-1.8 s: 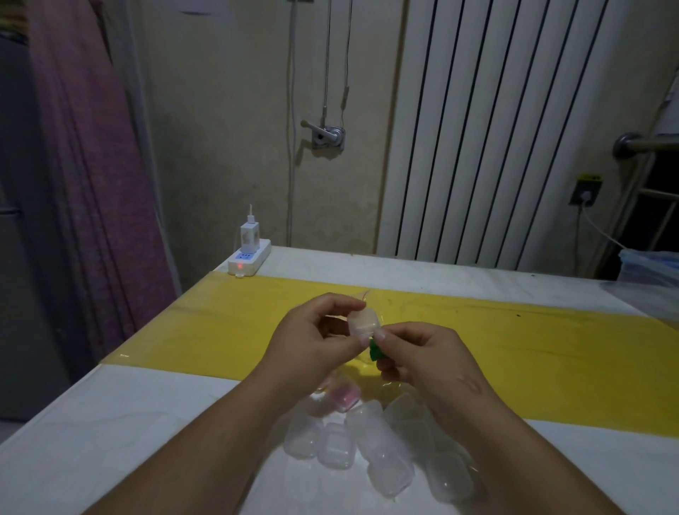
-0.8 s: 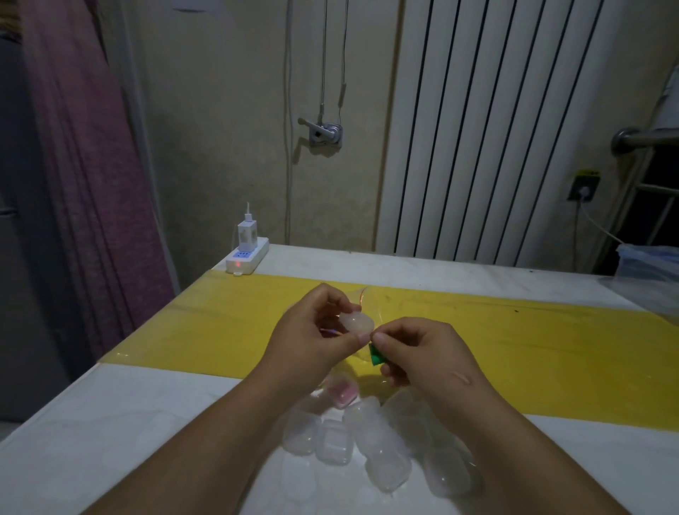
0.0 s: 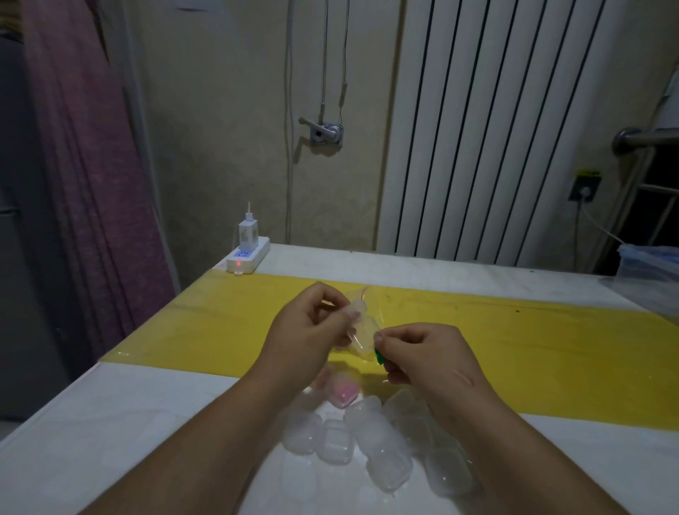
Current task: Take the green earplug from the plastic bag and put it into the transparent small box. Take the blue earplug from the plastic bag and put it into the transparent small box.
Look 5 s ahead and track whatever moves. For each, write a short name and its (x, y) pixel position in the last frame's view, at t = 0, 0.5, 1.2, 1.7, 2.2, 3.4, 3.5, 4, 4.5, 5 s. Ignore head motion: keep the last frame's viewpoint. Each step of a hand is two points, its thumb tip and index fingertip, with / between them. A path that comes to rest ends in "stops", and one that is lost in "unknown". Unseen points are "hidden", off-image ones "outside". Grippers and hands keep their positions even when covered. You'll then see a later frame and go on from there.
small transparent box: (362, 327) (355, 329) (356, 334) (355, 331) (356, 331) (373, 331) (387, 321) (371, 374) stops
pair of green earplugs: (380, 356) (391, 324) (372, 330) (369, 333) (369, 333) (373, 331) (387, 321) (371, 374) stops
clear zip bag of earplugs: (344, 316) (344, 316) (344, 316) (344, 316) (344, 316) (344, 316) (344, 316) (344, 316) (326, 315) (323, 319)
left hand: (352, 308)/(348, 312) (355, 338)/(360, 307) (367, 353)/(372, 321) (365, 346)/(367, 312) (367, 347)/(366, 312) (353, 316)/(355, 293) (336, 305)/(342, 289) (287, 324)/(317, 297) (324, 331)/(332, 314) (316, 336)/(328, 319)
right hand: (375, 338)/(370, 347) (396, 318)/(392, 315) (375, 322)/(376, 319) (374, 322)/(368, 322) (377, 327)/(373, 326) (377, 321)/(381, 318) (391, 312)/(397, 311) (370, 343)/(380, 344) (361, 318)/(352, 319) (353, 319)/(345, 324)

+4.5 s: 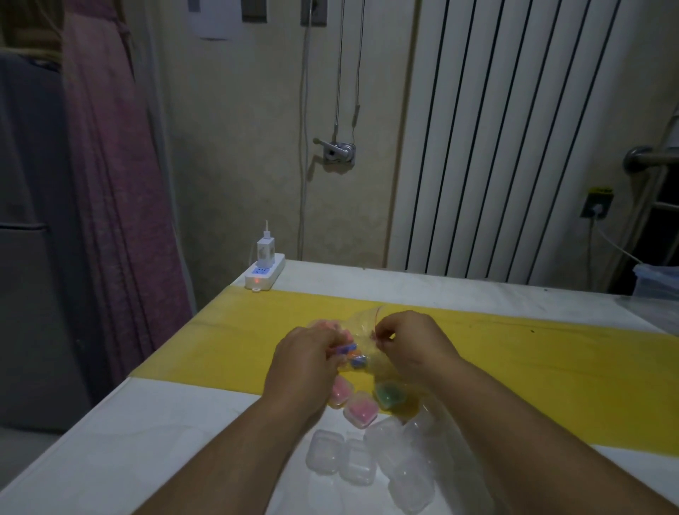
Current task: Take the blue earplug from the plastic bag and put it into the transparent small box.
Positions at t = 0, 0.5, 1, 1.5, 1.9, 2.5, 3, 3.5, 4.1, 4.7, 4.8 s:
small transparent box: (384, 433) (384, 433) (384, 433) (384, 433) (384, 433) (384, 433) (384, 433) (384, 433) (382, 362) (379, 350) (380, 350)
pair of blue earplugs: (353, 356) (353, 356) (353, 356) (358, 345) (380, 320) (411, 353) (398, 355) (406, 352) (412, 357) (403, 377) (405, 374)
left hand: (343, 350)/(351, 333) (335, 355)/(347, 338) (334, 353)/(344, 336) (332, 354)/(345, 341) (333, 351)/(347, 338) (388, 355)/(395, 349) (383, 355)/(387, 352) (390, 366)/(385, 363) (369, 355)/(378, 354) (362, 355)/(381, 331) (363, 359)/(382, 332)
right hand: (379, 337)/(369, 338) (371, 338)/(363, 343) (366, 341)/(358, 348) (352, 351)/(356, 354) (379, 320)/(377, 312) (405, 357)/(410, 349) (403, 348)/(403, 346) (407, 356)/(412, 351) (413, 357)/(411, 356) (397, 358)/(394, 361) (398, 355)/(395, 359)

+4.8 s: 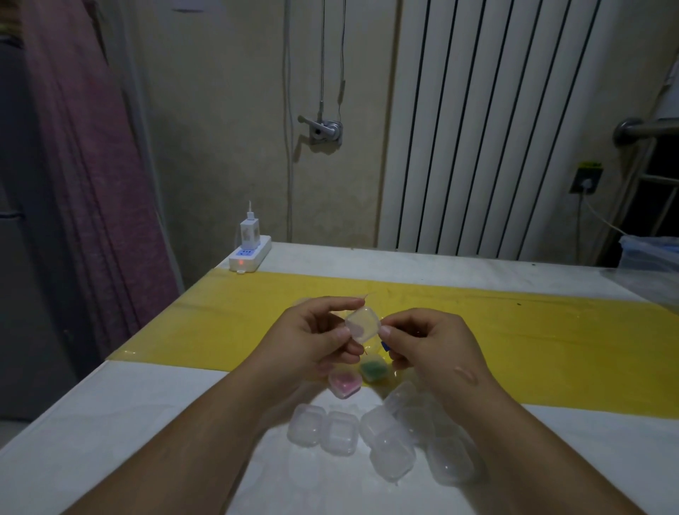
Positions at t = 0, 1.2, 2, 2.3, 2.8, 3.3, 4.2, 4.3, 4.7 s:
pair of blue earplugs: (385, 345) (377, 350) (377, 352) (378, 352) (379, 346) (383, 348) (396, 323) (396, 324) (390, 327)
left hand: (345, 333)/(364, 305) (361, 335)/(356, 316) (369, 332)/(360, 324) (366, 329)/(371, 301) (364, 337)/(356, 318) (378, 328)/(349, 327) (351, 339)/(362, 317) (356, 334)/(363, 310) (363, 347)/(366, 314)
right hand: (380, 328)/(377, 332) (369, 326)/(362, 333) (372, 330)/(370, 348) (370, 325)/(366, 339) (370, 324)/(365, 334) (378, 330)/(377, 348) (384, 323)/(383, 314) stops

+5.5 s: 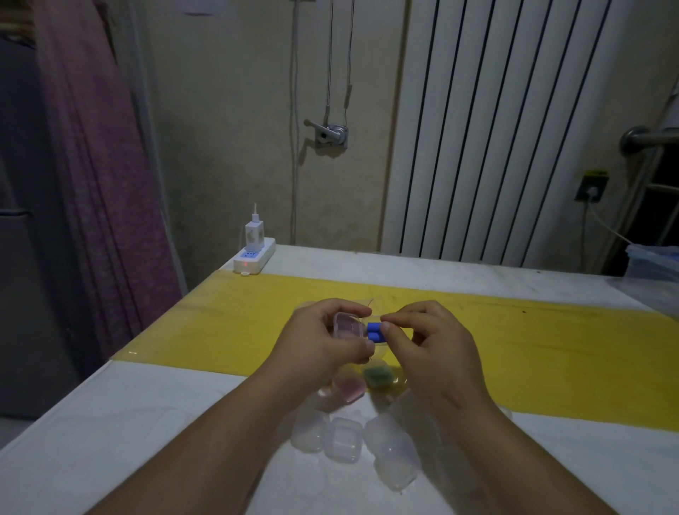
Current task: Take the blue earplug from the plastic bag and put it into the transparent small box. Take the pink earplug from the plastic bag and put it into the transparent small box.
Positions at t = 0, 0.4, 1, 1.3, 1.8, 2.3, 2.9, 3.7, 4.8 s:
small transparent box: (361, 328) (372, 325) (374, 327) (376, 359) (375, 404) (370, 396) stops
pair of blue earplugs: (376, 332) (382, 330) (372, 327) (376, 359) (375, 404) (370, 396) stops
clear zip bag of earplugs: (337, 321) (337, 321) (337, 321) (337, 321) (337, 321) (337, 323) (328, 322) (319, 320) (316, 318)
left hand: (372, 348)/(372, 315) (365, 320)/(368, 297) (369, 337)/(368, 307) (308, 319)/(324, 292) (297, 319)/(320, 293) (305, 330)/(326, 300) (299, 331)/(313, 308) (293, 326)/(311, 307) (295, 324)/(312, 309)
right hand: (382, 322)/(375, 317) (394, 320)/(391, 312) (378, 319)/(376, 320) (376, 345)/(376, 341) (365, 382)/(372, 384) (392, 330)/(379, 324) (369, 338)/(349, 339) (341, 323)/(336, 329) (326, 322)/(324, 326)

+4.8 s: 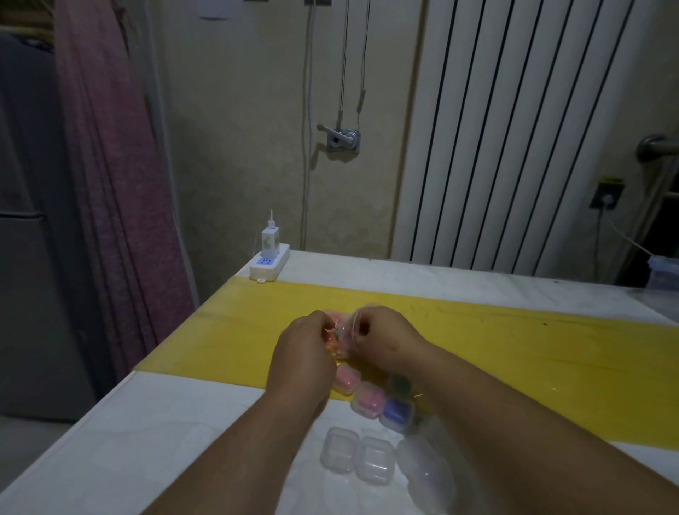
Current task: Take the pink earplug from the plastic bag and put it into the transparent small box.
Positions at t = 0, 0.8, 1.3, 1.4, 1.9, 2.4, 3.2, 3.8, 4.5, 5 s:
small transparent box: (375, 461) (375, 461) (375, 461) (375, 461) (375, 461) (375, 461) (385, 426) (376, 354) (384, 337) (391, 344)
pair of pink earplugs: hidden (395, 320) (415, 351) (412, 353) (405, 347) (398, 356) (424, 344) (412, 358) (403, 371) (404, 369)
clear zip bag of earplugs: (345, 334) (352, 336) (378, 348) stops
left hand: (318, 337)/(335, 321) (316, 341)/(332, 319) (396, 349)/(415, 336) (397, 352)/(407, 344) (394, 358)/(385, 352) (393, 363)/(385, 341) (394, 435)/(396, 415) (361, 345)/(392, 341) (390, 344)/(386, 323) (396, 355)/(388, 339)
right hand: (348, 334)/(346, 339) (384, 324)/(388, 325) (401, 354)/(424, 346) (398, 354)/(420, 354) (410, 338)/(419, 340) (408, 351)/(404, 350) (428, 342)/(429, 338) (421, 357)/(413, 353) (404, 352)/(399, 365) (400, 351)/(397, 362)

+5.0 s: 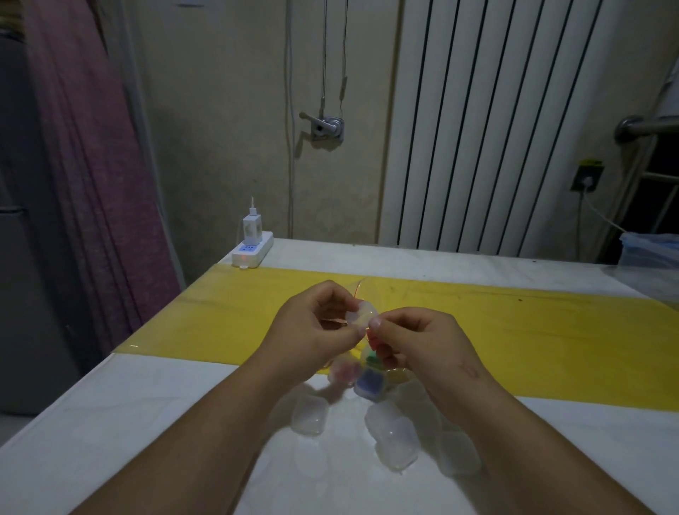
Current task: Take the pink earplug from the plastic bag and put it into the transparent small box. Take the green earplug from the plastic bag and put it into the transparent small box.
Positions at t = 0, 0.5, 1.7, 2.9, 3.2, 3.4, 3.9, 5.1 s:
small transparent box: (361, 315) (367, 325) (352, 319) (369, 316) (382, 314) (360, 355) (349, 401) (349, 401)
pair of pink earplugs: (375, 340) hidden (367, 318) (369, 316) (382, 314) (360, 355) (349, 401) (349, 401)
clear zip bag of earplugs: (332, 308) (332, 308) (332, 308) (332, 308) (332, 308) (332, 308) (332, 308) (311, 305)
left hand: (365, 325)/(358, 311) (371, 325)/(362, 312) (367, 336)/(364, 304) (360, 316)/(364, 291) (342, 301)/(350, 287) (321, 297)/(332, 286) (293, 305)/(314, 283) (311, 310)/(312, 306)
right hand: (369, 322)/(366, 332) (380, 337)/(378, 347) (372, 315)/(370, 311) (389, 302)/(371, 306) (384, 305)/(382, 310) (357, 342)/(356, 340) (354, 342)/(348, 338) (328, 310)/(326, 309)

